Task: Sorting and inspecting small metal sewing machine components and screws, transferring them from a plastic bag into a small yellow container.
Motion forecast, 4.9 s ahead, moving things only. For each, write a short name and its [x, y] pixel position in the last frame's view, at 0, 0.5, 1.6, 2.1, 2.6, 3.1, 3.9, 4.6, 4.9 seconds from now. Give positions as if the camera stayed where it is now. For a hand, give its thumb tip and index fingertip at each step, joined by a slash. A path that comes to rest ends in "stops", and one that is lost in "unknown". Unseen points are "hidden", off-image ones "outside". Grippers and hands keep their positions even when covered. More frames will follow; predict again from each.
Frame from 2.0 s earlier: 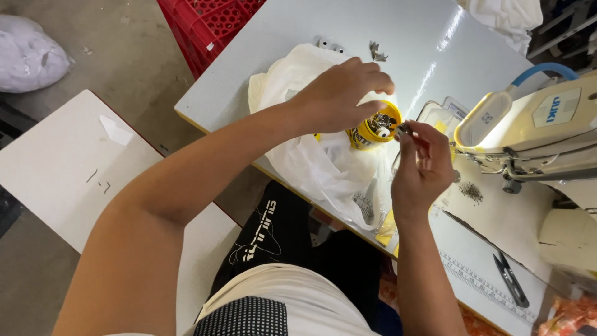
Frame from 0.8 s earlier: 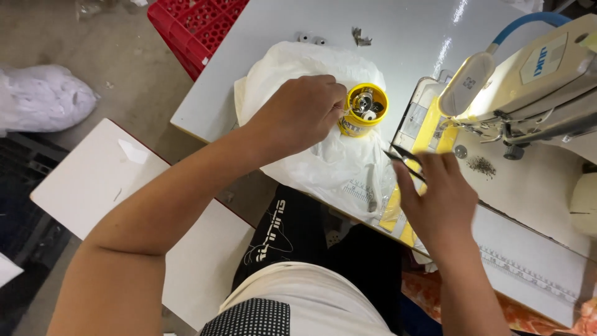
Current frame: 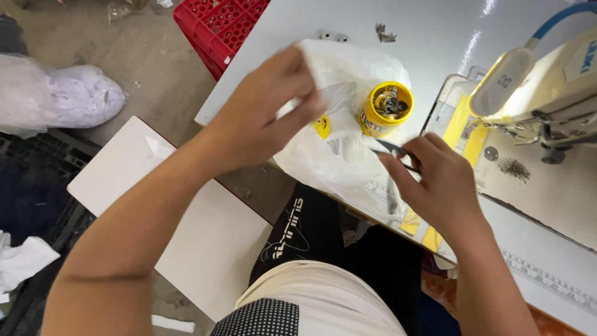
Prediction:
yellow plastic container: [385, 108] [385, 108] [385, 108] [385, 108] [385, 108] [385, 108] [385, 108] [398, 109] [386, 104]
black thread snips: [403, 157] [463, 198] [494, 211] stops
small shiny metal part: hidden hidden hidden [339, 76] [359, 60] [401, 58] [383, 61] hidden hidden
round metal bobbin case: hidden hidden hidden hidden hidden hidden [402, 98] [423, 110] [418, 115]
left hand: [319, 99]/[303, 110] [275, 113]/[259, 121] [297, 103]/[305, 110] [332, 75]/[344, 61] [380, 77]/[394, 59] [393, 68]/[423, 67] [388, 63]/[411, 59] [403, 95]/[429, 93] [378, 84]/[401, 74]
right hand: [382, 158]/[404, 163] [452, 195]/[458, 195] [503, 217]/[500, 206] unknown

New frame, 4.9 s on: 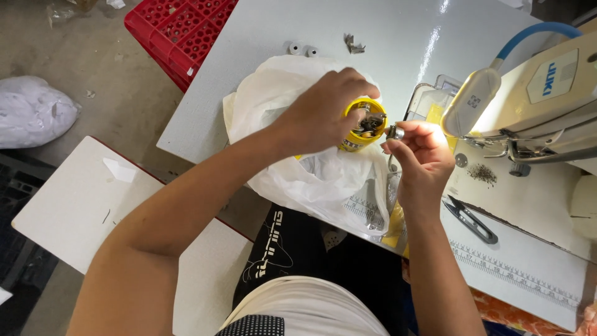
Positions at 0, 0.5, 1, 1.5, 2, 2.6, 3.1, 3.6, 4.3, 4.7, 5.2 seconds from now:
yellow plastic container: [363, 124] [361, 129] [355, 134] [365, 131] [379, 127] [373, 134] [374, 134] [373, 133] [370, 130] [368, 146] [382, 160]
round yellow lid: [298, 158] [298, 158] [298, 158] [298, 158] [298, 158] [298, 158] [298, 158] [298, 158] [298, 158] [308, 180] [394, 168]
round metal bobbin case: [395, 133] [394, 145] [377, 128] [367, 101] [364, 103] [360, 92] [351, 32] [344, 61] stops
left hand: [354, 106]/[376, 96] [363, 155]/[363, 109] [383, 147]/[386, 127] [363, 103]/[372, 93] [361, 109]/[368, 92] [352, 83]/[365, 80] [352, 36]/[356, 27] [336, 64]/[352, 57] [337, 69]/[351, 56] [302, 187]/[298, 162] [369, 171]/[390, 136]
right hand: [392, 139]/[401, 128] [404, 152]/[394, 134] [398, 151]/[390, 132] [346, 145]/[386, 109] [360, 139]/[404, 108] [354, 146]/[395, 112] [355, 147]/[391, 117] [355, 148]/[391, 117] [353, 148]/[388, 116] [345, 157]/[393, 123] [354, 171]/[390, 127]

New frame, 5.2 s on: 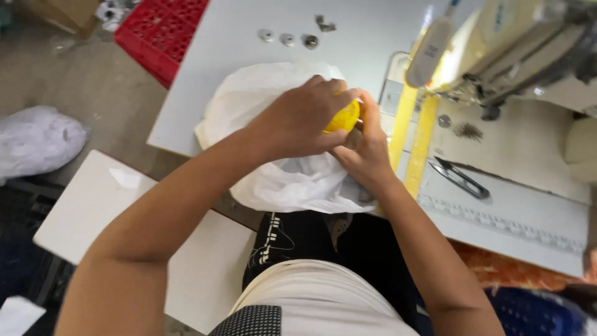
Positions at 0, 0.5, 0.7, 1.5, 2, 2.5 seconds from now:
yellow plastic container: [346, 119] [346, 112] [344, 112] [323, 140] [312, 131] [256, 136]
round yellow lid: [342, 115] [355, 102] [351, 103] [326, 128] [326, 121] [253, 130]
black thread snips: [460, 178] [460, 178] [453, 175] [512, 202] [489, 252] [489, 252]
white plastic bag: [285, 140] [285, 140] [285, 140] [285, 140] [287, 132] [303, 144]
left hand: [336, 132]/[352, 97] [340, 125]/[361, 99] [352, 139]/[355, 116] [313, 102]/[306, 49] [226, 166]/[226, 141] [232, 145]/[226, 89]
right hand: [325, 137]/[353, 89] [423, 176]/[436, 157] [460, 190]/[463, 172] [502, 187]/[515, 177] [323, 126]/[334, 87] [278, 155]/[278, 101]

